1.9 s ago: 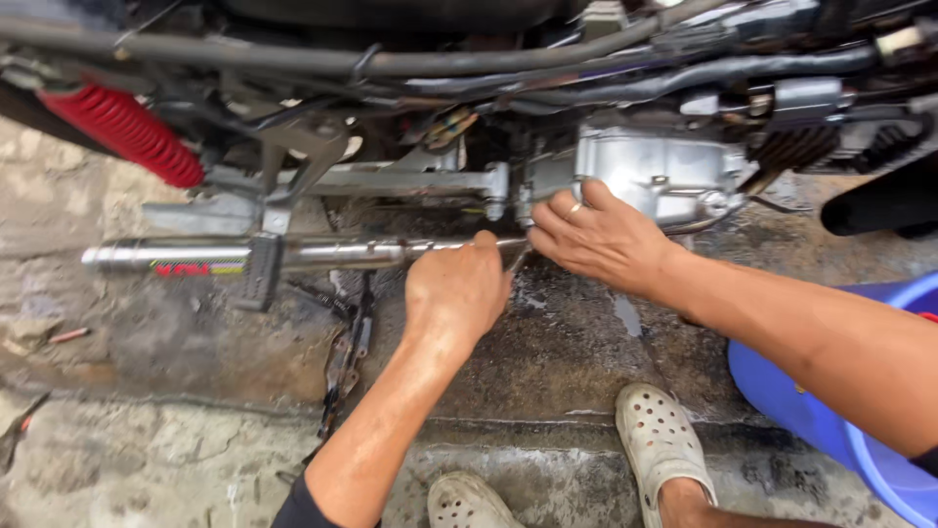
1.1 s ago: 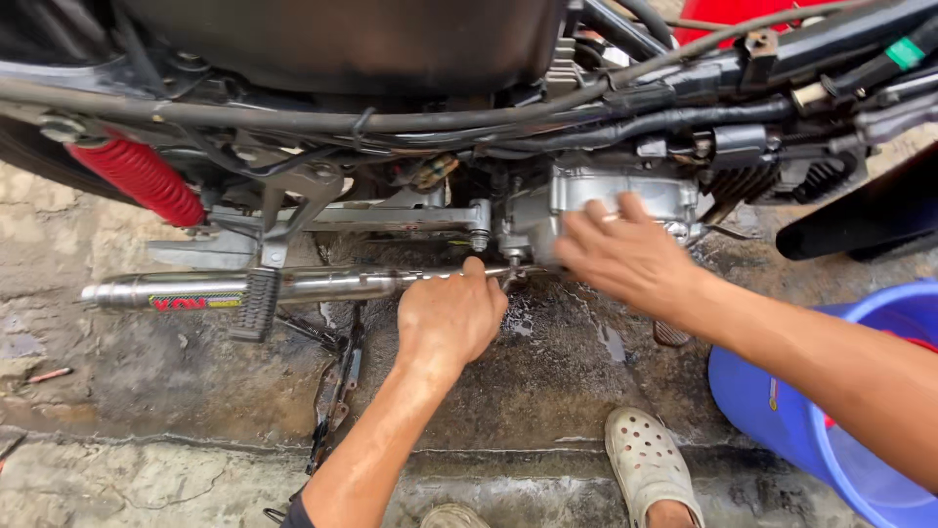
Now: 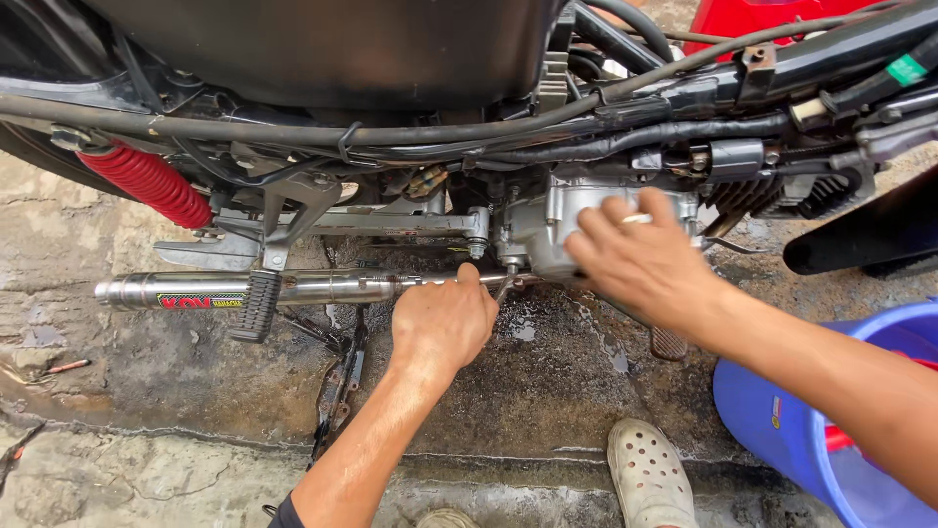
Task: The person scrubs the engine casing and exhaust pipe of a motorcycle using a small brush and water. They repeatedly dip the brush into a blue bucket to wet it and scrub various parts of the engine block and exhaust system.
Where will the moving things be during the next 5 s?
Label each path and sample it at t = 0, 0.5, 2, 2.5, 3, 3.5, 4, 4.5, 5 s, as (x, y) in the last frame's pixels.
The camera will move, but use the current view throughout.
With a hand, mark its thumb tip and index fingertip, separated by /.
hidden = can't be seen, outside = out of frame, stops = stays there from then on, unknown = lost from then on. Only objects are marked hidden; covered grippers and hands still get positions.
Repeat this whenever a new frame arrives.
small dark scrubbing pad: hidden hidden (663, 296) (698, 319) (738, 345) (657, 313) (638, 292) (582, 277) hidden
left hand: (476, 294)/(462, 302) (485, 298)/(462, 295) (559, 296)/(555, 250) (576, 295)/(605, 234) (595, 252)/(609, 224) (695, 322)/(639, 274) (634, 305)/(623, 284) (571, 283)/(583, 274) (624, 282)/(639, 278)
right hand: (594, 281)/(587, 248) (632, 280)/(623, 258) (665, 305)/(647, 264) (924, 481)/(908, 480) (764, 352)/(717, 300) (671, 299)/(648, 265) (654, 294)/(647, 277) (662, 281)/(654, 278) (651, 313)/(643, 307)

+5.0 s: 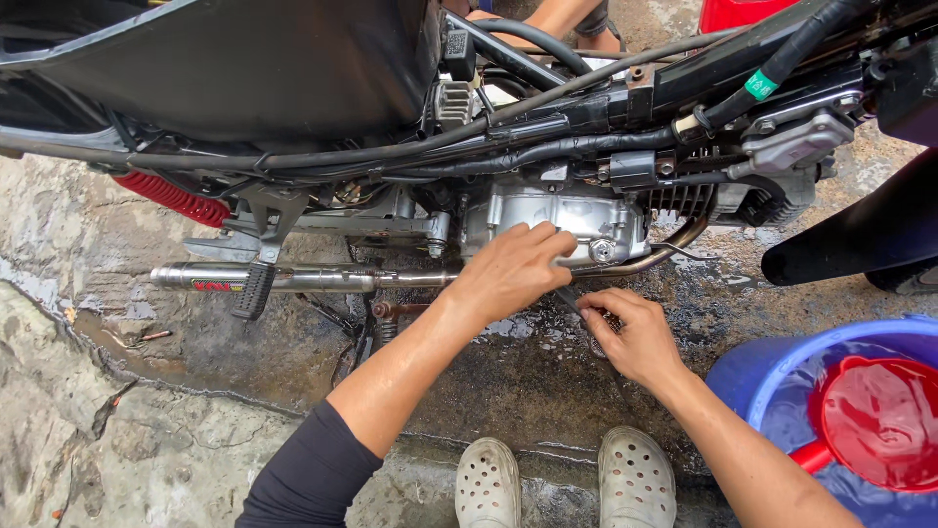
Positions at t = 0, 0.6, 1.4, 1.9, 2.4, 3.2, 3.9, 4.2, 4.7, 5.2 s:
left hand: (555, 280)/(568, 277) (557, 288)/(556, 286) (571, 266)/(621, 247) (573, 257)/(624, 229) (543, 288)/(609, 212) (553, 291)/(595, 212) (549, 291)/(593, 211) (550, 289)/(594, 212) (570, 287)/(599, 220) (563, 286)/(580, 206)
right hand: (587, 311)/(579, 305) (580, 311)/(573, 306) (585, 320)/(571, 318) (583, 321)/(571, 318) (588, 326)/(575, 326) (586, 331)/(575, 328) (586, 333)/(576, 329) (585, 333)/(575, 329) stops

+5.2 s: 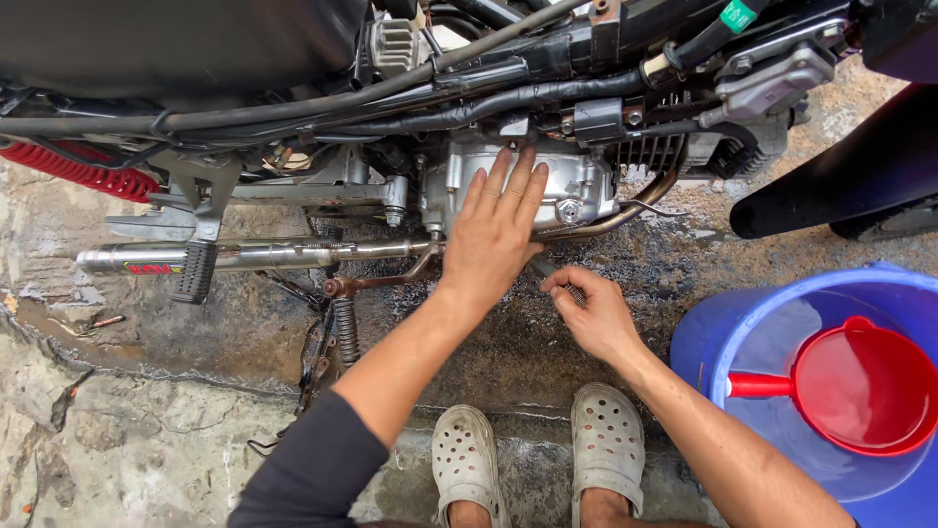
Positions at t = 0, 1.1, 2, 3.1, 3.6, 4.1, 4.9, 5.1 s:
left hand: (531, 254)/(544, 168) (532, 228)/(543, 174) (526, 255)/(547, 191) (514, 254)/(552, 184) (519, 260)/(556, 194) (529, 258)/(544, 174) (522, 262)/(552, 180) (522, 262)/(548, 186)

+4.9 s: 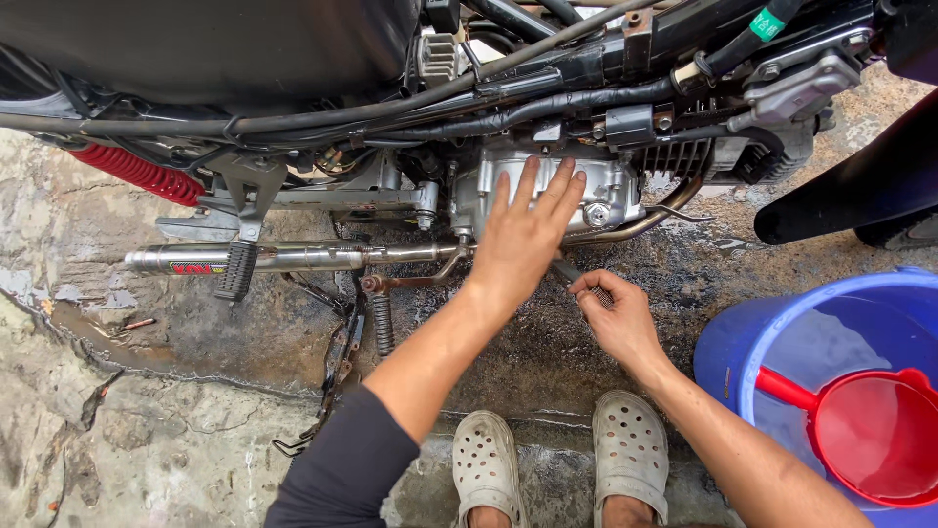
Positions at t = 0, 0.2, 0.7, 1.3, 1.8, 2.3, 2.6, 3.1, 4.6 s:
left hand: (549, 260)/(581, 179) (548, 261)/(577, 185) (542, 254)/(571, 185) (546, 258)/(588, 180) (568, 223)/(590, 176) (549, 253)/(571, 167) (552, 254)/(563, 167) (548, 238)/(561, 173) (546, 262)/(567, 180)

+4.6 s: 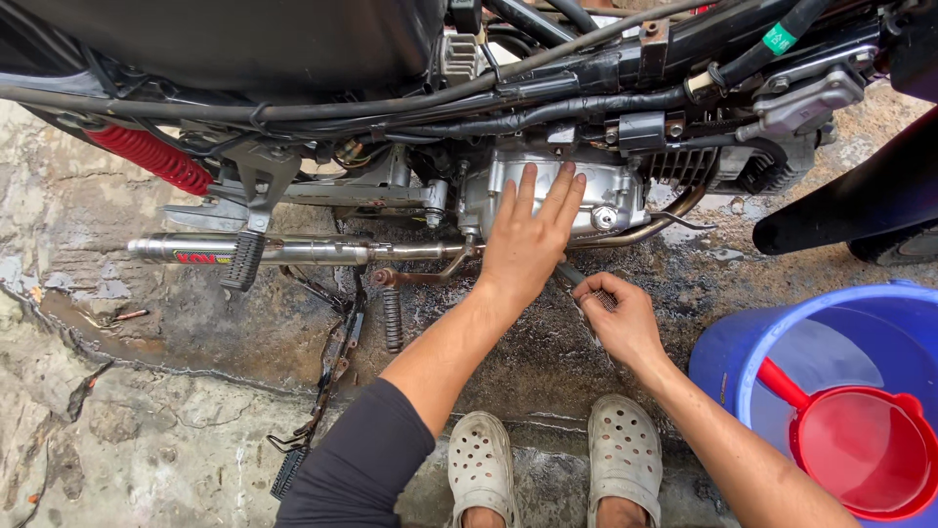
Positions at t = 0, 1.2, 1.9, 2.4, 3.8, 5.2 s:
left hand: (554, 262)/(580, 181) (549, 262)/(574, 186) (508, 242)/(488, 233) (522, 250)/(514, 235) (429, 271)/(414, 261) (413, 280)/(415, 291)
right hand: (588, 303)/(574, 298) (583, 305)/(574, 298) (763, 452)/(763, 427) (683, 278)/(659, 274) (527, 256)/(523, 249) (529, 250)/(512, 247)

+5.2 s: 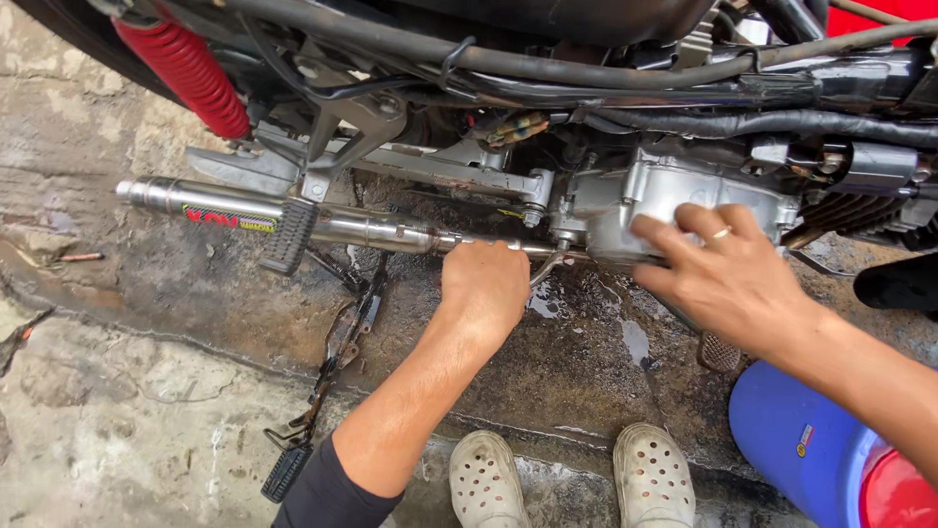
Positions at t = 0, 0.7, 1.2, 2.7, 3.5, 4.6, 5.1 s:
left hand: (502, 287)/(501, 299) (507, 283)/(497, 291) (518, 281)/(500, 285) (522, 292)/(497, 292) (503, 291)/(505, 296) (502, 286)/(505, 299) (499, 295)/(500, 299)
right hand: (671, 278)/(650, 271) (653, 273)/(647, 273) (642, 264)/(592, 251) (650, 278)/(648, 250) (613, 244)/(592, 252) (614, 246)/(596, 240) (651, 270)/(680, 241)

